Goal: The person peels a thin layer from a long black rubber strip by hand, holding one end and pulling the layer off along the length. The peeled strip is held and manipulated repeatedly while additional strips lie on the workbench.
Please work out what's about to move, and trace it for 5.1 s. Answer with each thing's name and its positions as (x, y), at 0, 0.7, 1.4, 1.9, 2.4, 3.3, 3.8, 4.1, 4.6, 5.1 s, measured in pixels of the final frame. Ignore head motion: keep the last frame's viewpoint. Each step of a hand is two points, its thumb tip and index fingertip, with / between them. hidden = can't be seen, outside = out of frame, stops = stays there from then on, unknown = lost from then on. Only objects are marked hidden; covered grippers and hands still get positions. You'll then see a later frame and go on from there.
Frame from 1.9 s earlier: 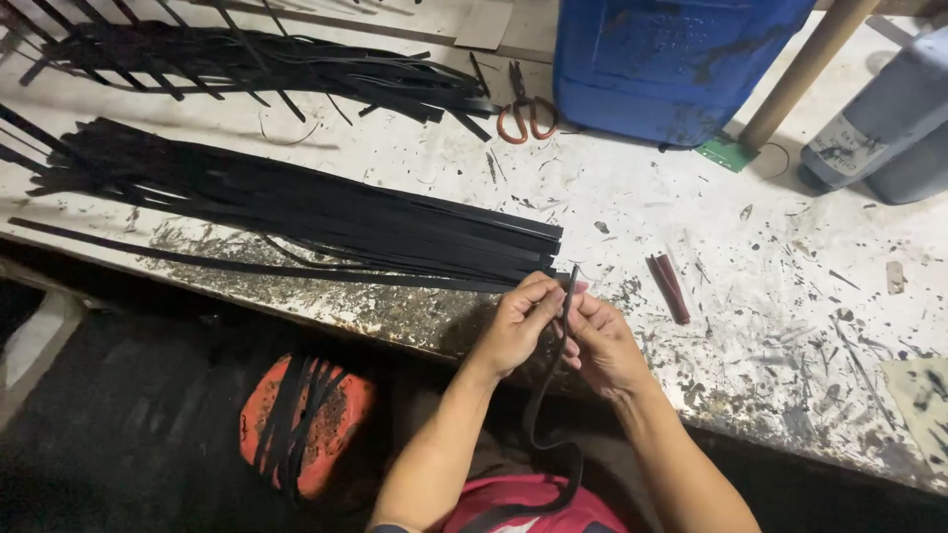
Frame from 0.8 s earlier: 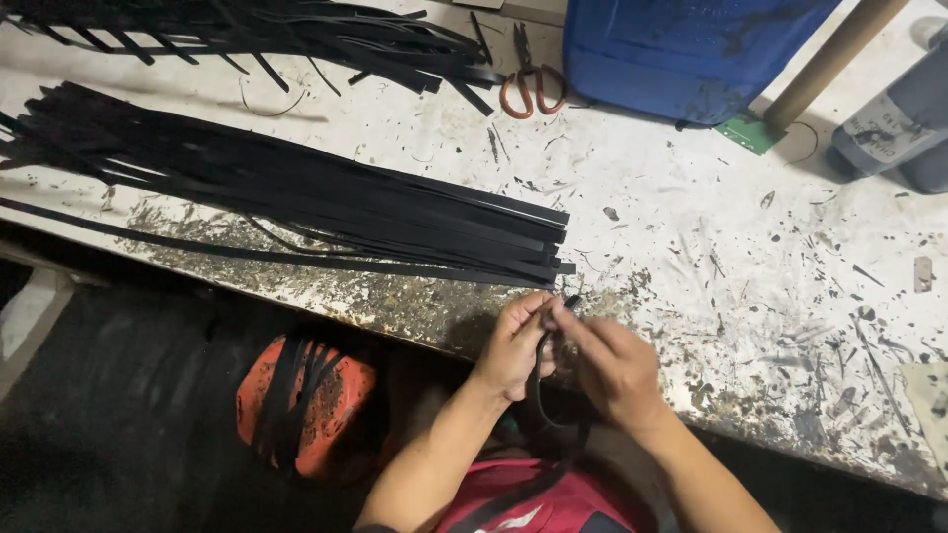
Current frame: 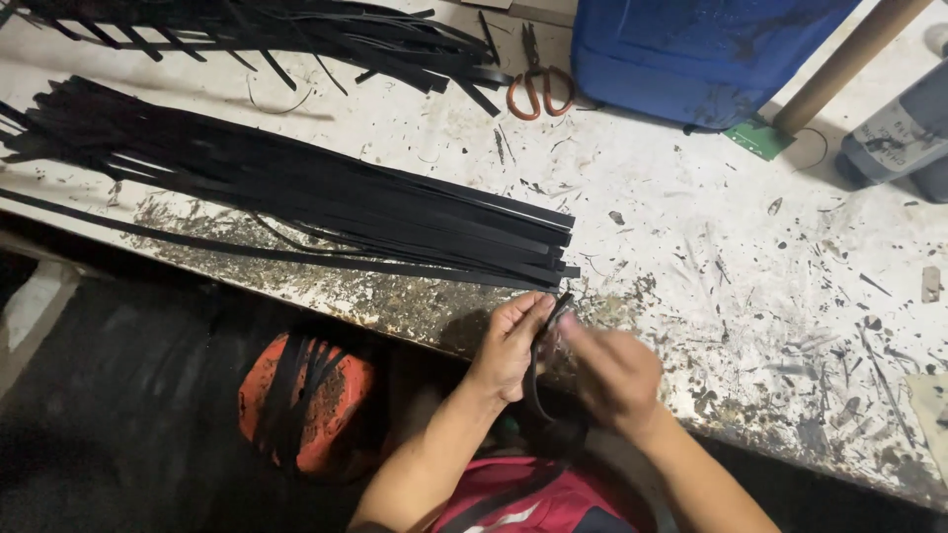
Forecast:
long black rubber strip: (542, 415) (540, 414) (537, 412) (542, 389) (539, 396) (536, 392) (534, 392) (541, 392) (540, 389) (536, 386)
folded reddish-brown sandpaper: (570, 329) (568, 308) (579, 298) (608, 288) (555, 327) (555, 314) (639, 265) (587, 289) (572, 323) (596, 285)
right hand: (582, 354)/(566, 329) (588, 321)/(563, 301) (593, 314)/(568, 298) (568, 289)/(568, 279) (568, 361)/(550, 331) (568, 349)/(553, 322) (639, 276)/(638, 243) (589, 291)/(575, 276) (575, 342)/(565, 320) (595, 297)/(581, 275)

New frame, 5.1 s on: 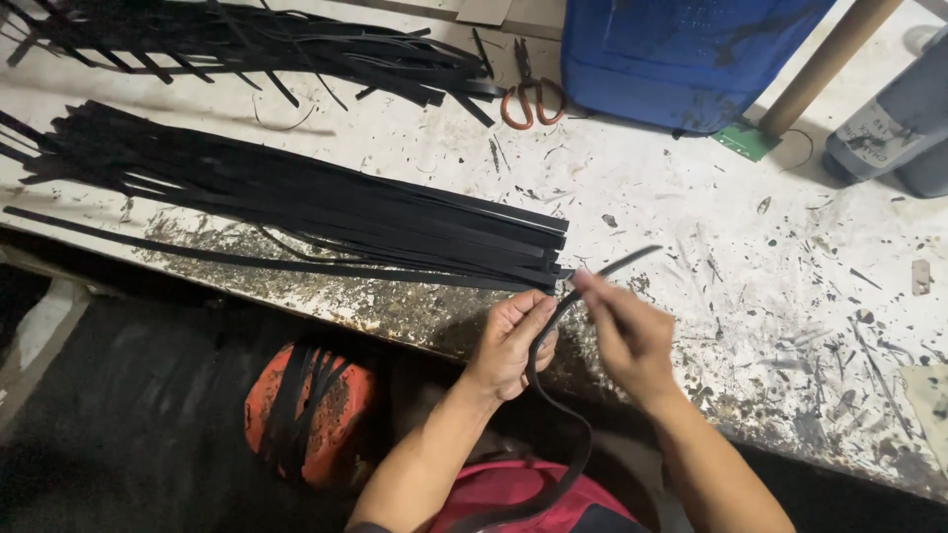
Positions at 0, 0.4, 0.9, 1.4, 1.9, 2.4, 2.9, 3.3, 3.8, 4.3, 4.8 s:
long black rubber strip: (533, 385) (529, 379) (530, 379) (548, 379) (532, 370) (529, 369) (531, 367) (536, 364) stops
folded reddish-brown sandpaper: (585, 283) (551, 312) (609, 259) (607, 256) (597, 270) (554, 312) (599, 276) (557, 312) (549, 316) (592, 271) (549, 314)
left hand: (553, 300)/(554, 322) (555, 303)/(551, 325) (552, 298)/(551, 320) (561, 306)/(565, 328) (553, 293)/(556, 318) (556, 300)/(556, 317) (555, 299)/(554, 319) (564, 297)/(568, 307) (564, 295)/(567, 316) (561, 295)/(559, 317) (564, 301)/(567, 310)
right hand: (587, 297)/(573, 276) (551, 334)/(543, 316) (615, 269)/(602, 248) (612, 257)/(595, 253) (603, 281)/(592, 259) (554, 325)/(549, 308) (595, 283)/(588, 267) (571, 296)/(555, 294) (564, 321)/(554, 311) (597, 269)/(583, 261) (556, 315)/(552, 302)

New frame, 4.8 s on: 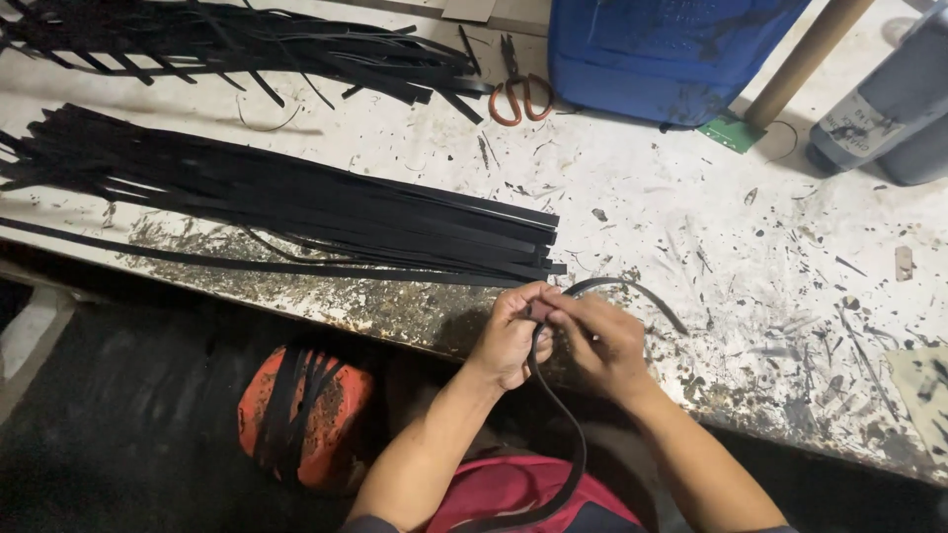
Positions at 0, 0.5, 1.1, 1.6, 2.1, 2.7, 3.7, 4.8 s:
long black rubber strip: (533, 355) (539, 346) (583, 329) (539, 332) (531, 331) (536, 326) (531, 331) (537, 318)
folded reddish-brown sandpaper: (542, 311) (568, 285) (606, 239) (582, 264) (563, 287) (572, 275) (542, 310) (579, 274)
left hand: (557, 298)/(560, 306) (558, 283)/(561, 296) (577, 300)/(582, 316) (552, 281)/(558, 300) (549, 285)/(553, 299) (555, 277)/(552, 297) (549, 285)/(549, 303) (555, 275)/(556, 297)
right hand: (549, 312)/(544, 299) (567, 291)/(558, 277) (607, 240)/(596, 240) (594, 285)/(577, 259) (574, 307)/(560, 285) (572, 283)/(564, 266) (561, 333)/(543, 312) (582, 282)/(575, 249)

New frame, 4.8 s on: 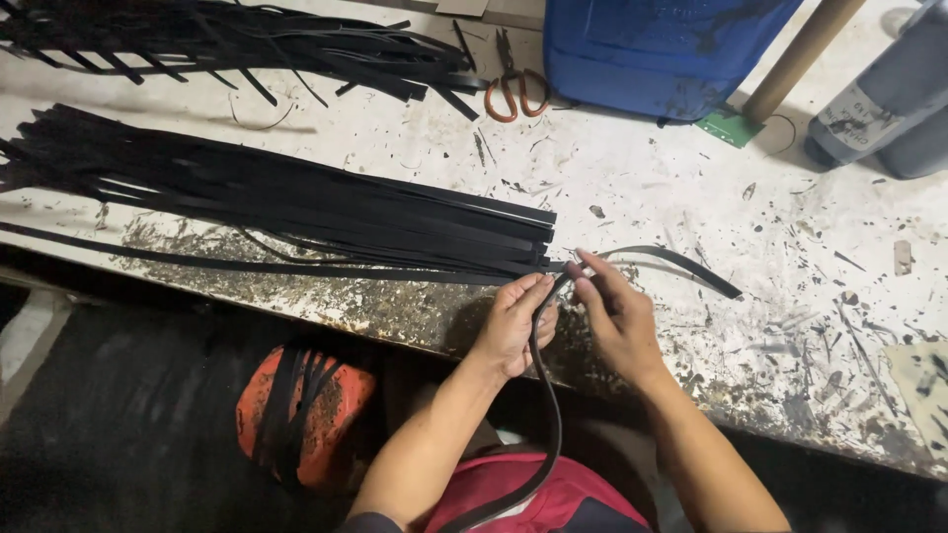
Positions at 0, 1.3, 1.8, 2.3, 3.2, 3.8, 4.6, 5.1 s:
folded reddish-brown sandpaper: (576, 274) (592, 264) (599, 277) (545, 309) (580, 249) (578, 271) (575, 286) (592, 268)
right hand: (579, 282)/(572, 249) (598, 285)/(586, 256) (595, 282)/(598, 266) (555, 331)/(541, 305) (583, 249)/(575, 245) (581, 277)/(569, 268) (576, 295)/(571, 291) (597, 272)/(589, 265)

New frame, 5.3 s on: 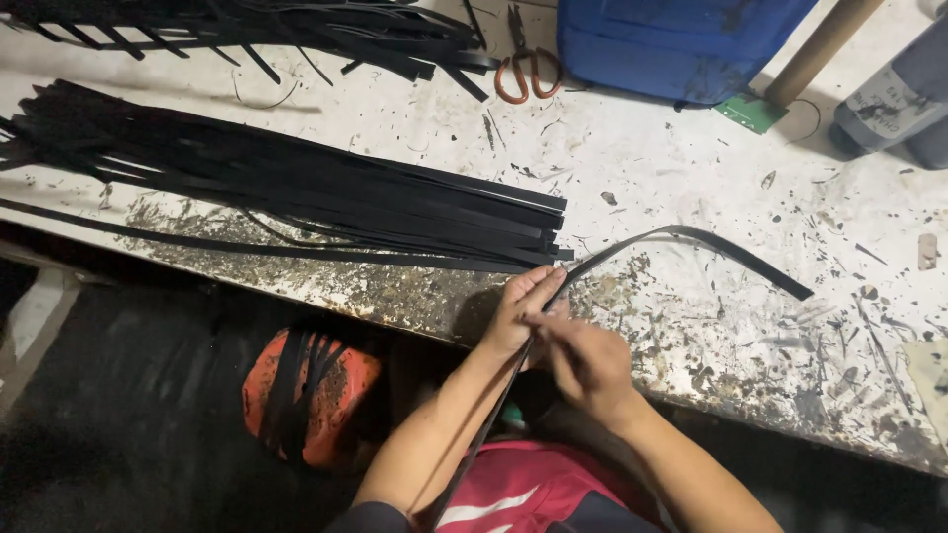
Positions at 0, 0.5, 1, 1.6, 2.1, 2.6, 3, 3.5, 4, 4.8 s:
long black rubber strip: (550, 302) (551, 298) (554, 297) (566, 298) (571, 288) (560, 289) (565, 284) stops
folded reddish-brown sandpaper: (538, 324) (553, 307) (592, 268) (597, 269) (599, 236) (534, 321) (554, 293) (521, 330) (575, 278) (568, 281)
left hand: (567, 270)/(569, 289) (563, 268)/(564, 284) (563, 270)/(562, 292) (576, 270)/(576, 284) (561, 288)/(562, 307) (554, 277)/(557, 298) (557, 286)/(555, 303) (559, 278)/(560, 298) (562, 276)/(557, 297) (562, 269)/(563, 286)
right hand: (542, 339)/(534, 326) (561, 314)/(550, 307) (599, 273)/(596, 269) (608, 270)/(601, 266) (608, 235)/(607, 236) (553, 352)/(533, 329) (575, 326)/(562, 301) (548, 359)/(524, 341) (586, 310)/(578, 283) (587, 310)/(574, 284)

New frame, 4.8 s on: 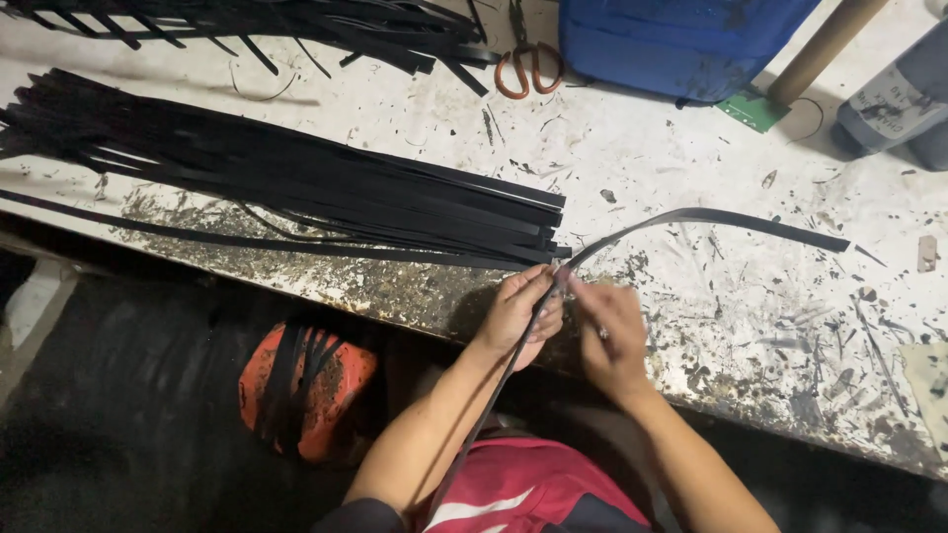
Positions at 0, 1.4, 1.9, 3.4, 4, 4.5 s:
folded reddish-brown sandpaper: (564, 278) (521, 338) (557, 286) (534, 334) (510, 358) (537, 323)
right hand: (584, 307)/(571, 281) (547, 365)/(531, 344) (581, 324)/(561, 291) (560, 357)/(538, 335) (542, 385)/(524, 358) (572, 344)/(545, 328)

